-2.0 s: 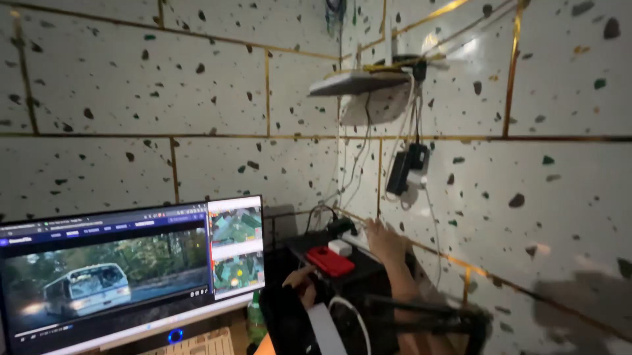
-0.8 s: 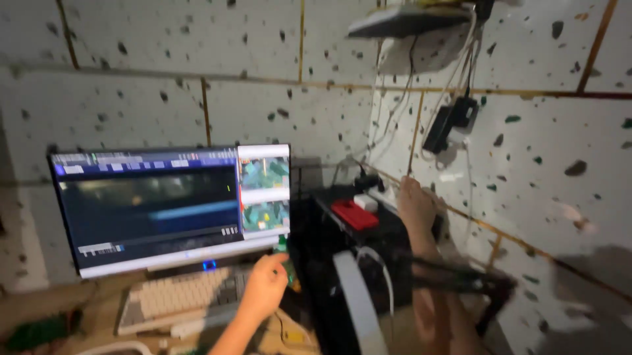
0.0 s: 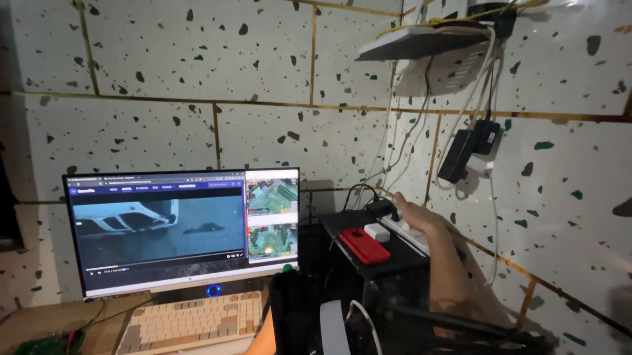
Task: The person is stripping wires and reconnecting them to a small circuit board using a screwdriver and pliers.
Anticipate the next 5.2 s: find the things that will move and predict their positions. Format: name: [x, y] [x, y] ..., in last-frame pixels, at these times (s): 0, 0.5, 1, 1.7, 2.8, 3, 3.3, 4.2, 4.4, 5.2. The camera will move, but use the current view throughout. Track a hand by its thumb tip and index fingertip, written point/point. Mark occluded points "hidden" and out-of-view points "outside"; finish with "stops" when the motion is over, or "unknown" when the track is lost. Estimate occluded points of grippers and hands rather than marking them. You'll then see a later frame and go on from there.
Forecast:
left hand: [308, 326]/[311, 316] [304, 307]/[308, 297] [262, 309]/[265, 295] outside outside outside outside outside outside outside
right hand: [397, 195]/[403, 211] [412, 219]/[414, 217] [413, 295]/[413, 276] outside outside outside outside outside outside outside

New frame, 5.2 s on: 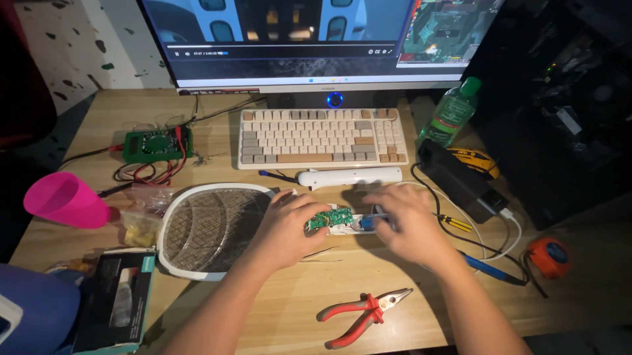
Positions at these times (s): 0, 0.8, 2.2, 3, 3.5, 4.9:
blue and black soldering iron: [475, 263] [475, 263] [458, 253] hidden hidden hidden
left hand: [325, 231]/[327, 211] [325, 229]/[325, 208] [322, 225]/[320, 200] [468, 268]/[478, 257] [567, 318]/[571, 305] [325, 251]/[328, 217]
right hand: [375, 228]/[367, 201] [382, 230]/[382, 221] [464, 265]/[465, 245] [622, 260]/[611, 252] [627, 309]/[622, 298] [361, 238]/[354, 215]

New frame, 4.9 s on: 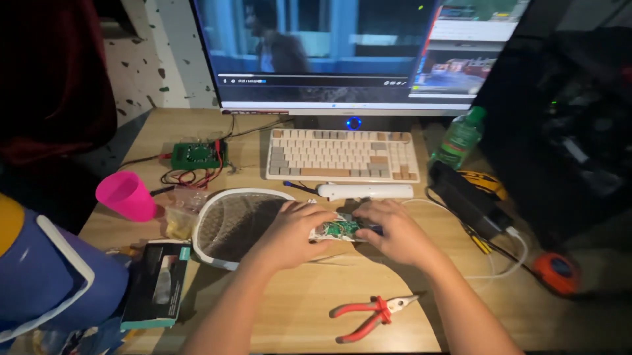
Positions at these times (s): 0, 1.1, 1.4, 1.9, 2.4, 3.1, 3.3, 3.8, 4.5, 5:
metal tweezers: [328, 260] [328, 260] [328, 260] [328, 260] [328, 260] [360, 233] [359, 224] [357, 227] [356, 226] [374, 208]
left hand: [329, 244]/[333, 216] [329, 235]/[334, 212] [330, 231]/[333, 211] [329, 232]/[333, 211] [329, 234]/[334, 212] [328, 234]/[330, 212] [328, 233]/[330, 209] [328, 232]/[331, 211] [329, 233]/[330, 210] [341, 235]/[345, 226]
right hand: [361, 236]/[356, 216] [358, 231]/[358, 220] [356, 233]/[356, 221] [355, 239]/[356, 219] [358, 236]/[356, 226] [364, 236]/[365, 231] [358, 231]/[356, 228] [354, 232]/[351, 225] [353, 232]/[350, 226] [371, 216]/[373, 209]

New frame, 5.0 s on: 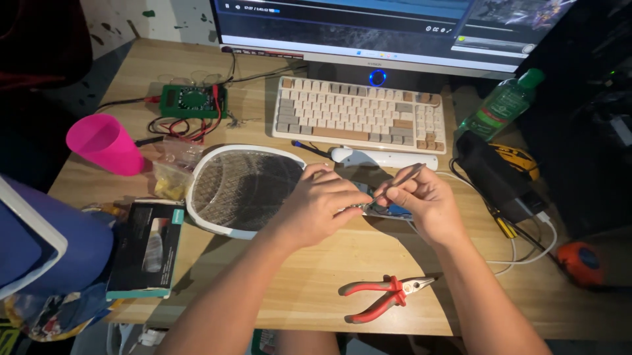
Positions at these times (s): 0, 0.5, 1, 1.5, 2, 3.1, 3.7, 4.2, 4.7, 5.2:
metal tweezers: [399, 183] [402, 179] [409, 179] [404, 180] [396, 193] [404, 192] [404, 187] [399, 199] [397, 194] [396, 202]
left hand: [359, 213]/[364, 202] [363, 206]/[360, 203] [358, 202]/[354, 197] [362, 205]/[364, 194] [366, 201]/[369, 198] [368, 204]/[371, 200] [368, 205]/[373, 201] [365, 198]/[365, 199] [370, 207]/[366, 201] [363, 203]/[361, 205]
right hand: [393, 191]/[396, 184] [398, 186]/[400, 182] [408, 187]/[404, 175] [395, 201]/[392, 191] [373, 210]/[377, 205] [379, 202]/[382, 199] [383, 199]/[382, 198] [377, 203]/[377, 193] [379, 203]/[379, 203] [377, 207]/[375, 198]

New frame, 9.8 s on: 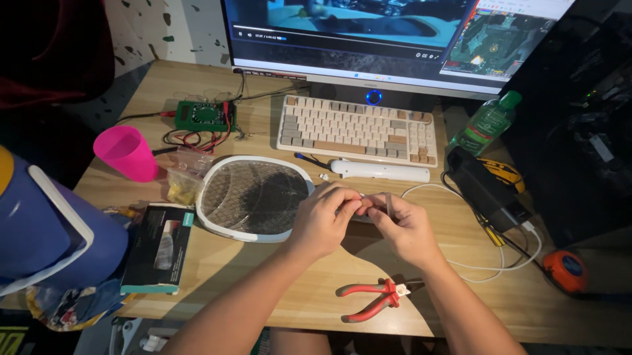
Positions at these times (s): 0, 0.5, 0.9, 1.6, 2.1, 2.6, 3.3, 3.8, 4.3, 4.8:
metal tweezers: [389, 206] [396, 195] [394, 205] [360, 215] [356, 219] [357, 223] [387, 211] [378, 209] [372, 208] [371, 207]
white electric mosquito swatter: [273, 199] [273, 199] [273, 199] [266, 198] [270, 199] [263, 204] [263, 208] stops
left hand: [358, 203]/[355, 197] [347, 194]/[347, 194] [358, 208]/[359, 211] [332, 210]/[344, 180] [341, 224]/[348, 187] [343, 224]/[349, 185] [342, 223]/[347, 206] [339, 222]/[346, 204] [344, 222]/[345, 206] [344, 222]/[346, 205]
right hand: [374, 212]/[365, 204] [378, 204]/[367, 195] [370, 211]/[369, 205] [362, 223]/[363, 214] [360, 222]/[361, 216] [362, 227]/[357, 219] [376, 214]/[377, 208] [374, 221]/[374, 213] stops

